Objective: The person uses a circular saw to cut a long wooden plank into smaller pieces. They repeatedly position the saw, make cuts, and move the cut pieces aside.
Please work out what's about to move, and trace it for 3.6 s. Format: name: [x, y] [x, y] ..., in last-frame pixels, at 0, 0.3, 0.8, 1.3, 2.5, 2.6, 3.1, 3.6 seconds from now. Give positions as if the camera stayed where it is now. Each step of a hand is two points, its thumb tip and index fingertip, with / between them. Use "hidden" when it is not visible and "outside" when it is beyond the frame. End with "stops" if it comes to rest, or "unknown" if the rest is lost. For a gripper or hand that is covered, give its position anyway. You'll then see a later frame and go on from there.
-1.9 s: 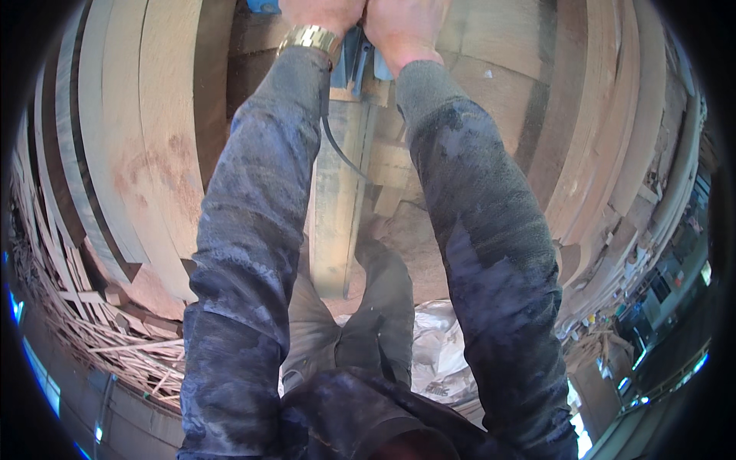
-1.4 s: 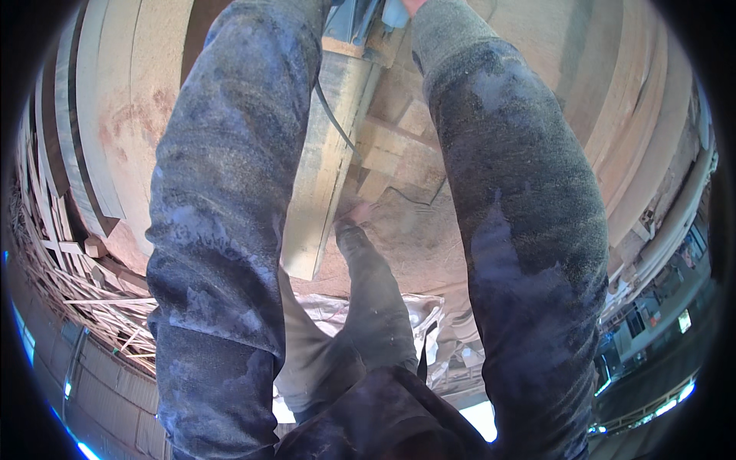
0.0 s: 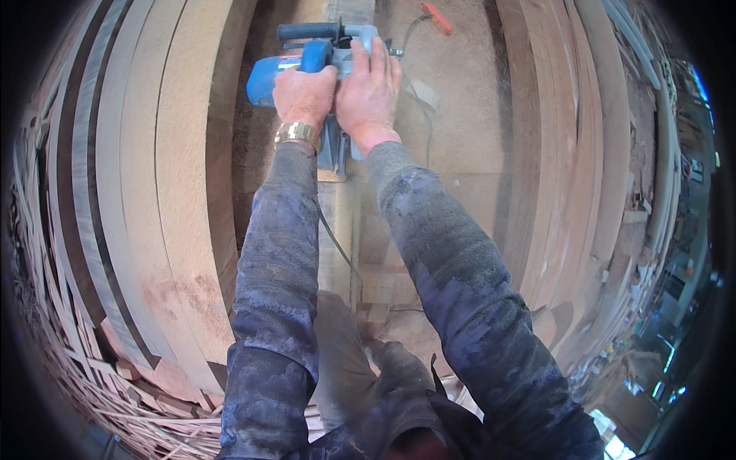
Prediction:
blue circular saw: [325, 75] [326, 61] [347, 126] hidden [336, 42] [335, 40] [345, 30] [339, 33]
left hand: [328, 71]/[311, 83] [338, 57]/[325, 65] [335, 20]/[323, 28] unknown
right hand: [344, 77]/[358, 44] [354, 66]/[369, 33] [363, 20]/outside unknown

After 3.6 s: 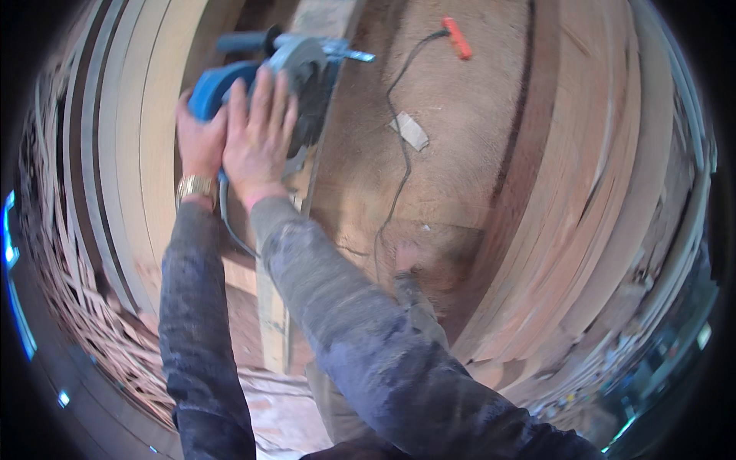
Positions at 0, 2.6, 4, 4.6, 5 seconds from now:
blue circular saw: [267, 92] hidden hidden hidden [295, 52]
thin sawn wood strip: [289, 333] [289, 333] [310, 268] [319, 244] [317, 221]
left hand: [228, 102]/[191, 88] [299, 367]/[290, 367] [302, 346]/[288, 345] [305, 350]/[288, 346] [304, 349]/[299, 344]

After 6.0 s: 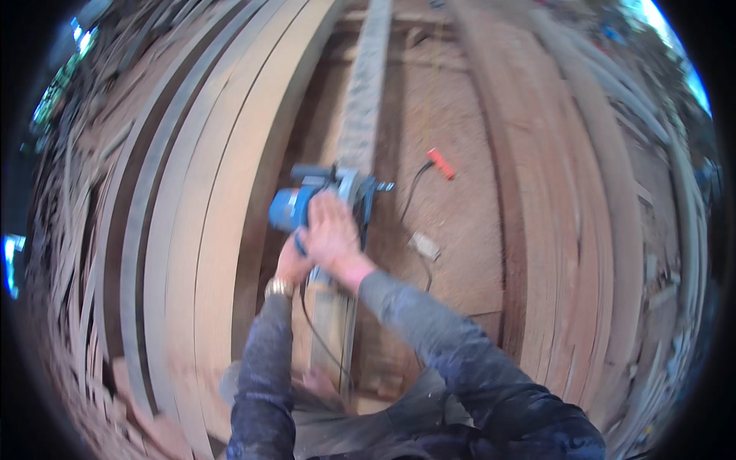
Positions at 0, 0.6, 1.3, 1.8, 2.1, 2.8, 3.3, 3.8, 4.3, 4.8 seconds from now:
blue circular saw: [328, 207] [336, 207] [329, 206] [327, 208] [324, 203] [323, 204] [322, 201] [323, 186] [318, 186] [327, 179]
left hand: [319, 256]/[308, 230] [339, 252]/[319, 236] [310, 198]/[316, 200] [317, 197]/[307, 206] [315, 198]/[305, 204] [316, 202]/[311, 208] [320, 202]/[312, 209] [311, 182]/[306, 189] [303, 191]/[297, 196] [327, 186]/[317, 193]
right hand: [297, 231]/[315, 197] [302, 201]/[321, 210] [305, 211]/[317, 213] [301, 213]/[314, 212] [301, 233]/[312, 222] [330, 218]/[345, 191] [334, 219]/[348, 189] [324, 196]/[335, 169] [317, 203]/[323, 176] [338, 203]/[345, 176]

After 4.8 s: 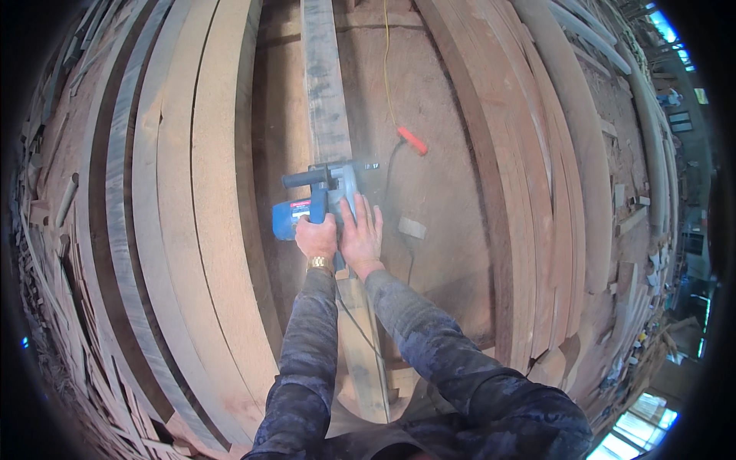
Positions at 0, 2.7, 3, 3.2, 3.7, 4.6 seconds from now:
blue circular saw: [324, 205] hidden [358, 250] [354, 237] hidden hidden
black power cord: [411, 264] [411, 264] [411, 264] [411, 264] [439, 378] [412, 404]

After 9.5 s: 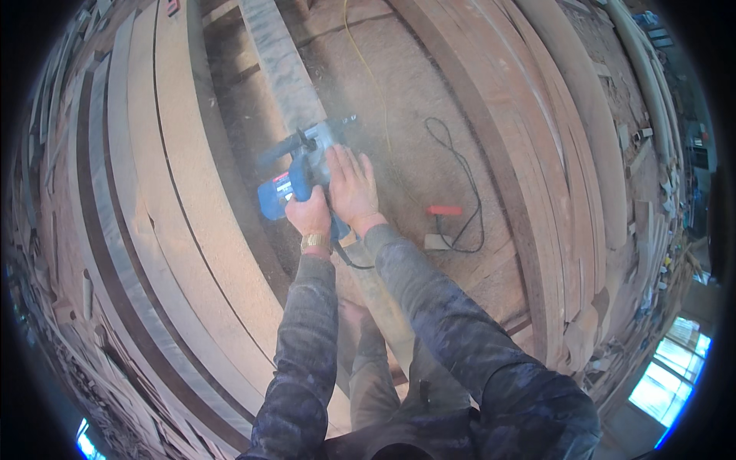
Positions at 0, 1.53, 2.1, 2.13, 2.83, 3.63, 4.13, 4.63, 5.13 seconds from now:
blue circular saw: [306, 175] [312, 171] [296, 167] [293, 165] [296, 145] [288, 122] [281, 111] [276, 101] [274, 93]
left hand: [316, 186]/[316, 189] [324, 173]/[320, 180] [304, 162]/[304, 166] [301, 163]/[302, 166] [270, 157]/[271, 159] [269, 126]/[271, 131] [272, 113]/[273, 118] [267, 109]/[268, 114] [257, 102]/[258, 106]
right hand: [334, 178]/[332, 149] [340, 168]/[337, 139] [318, 158]/[318, 129] [315, 158]/[316, 129] [281, 148]/[288, 120] [277, 118]/[287, 88] [283, 107]/[291, 78] [278, 101]/[284, 73] [265, 94]/[274, 66]

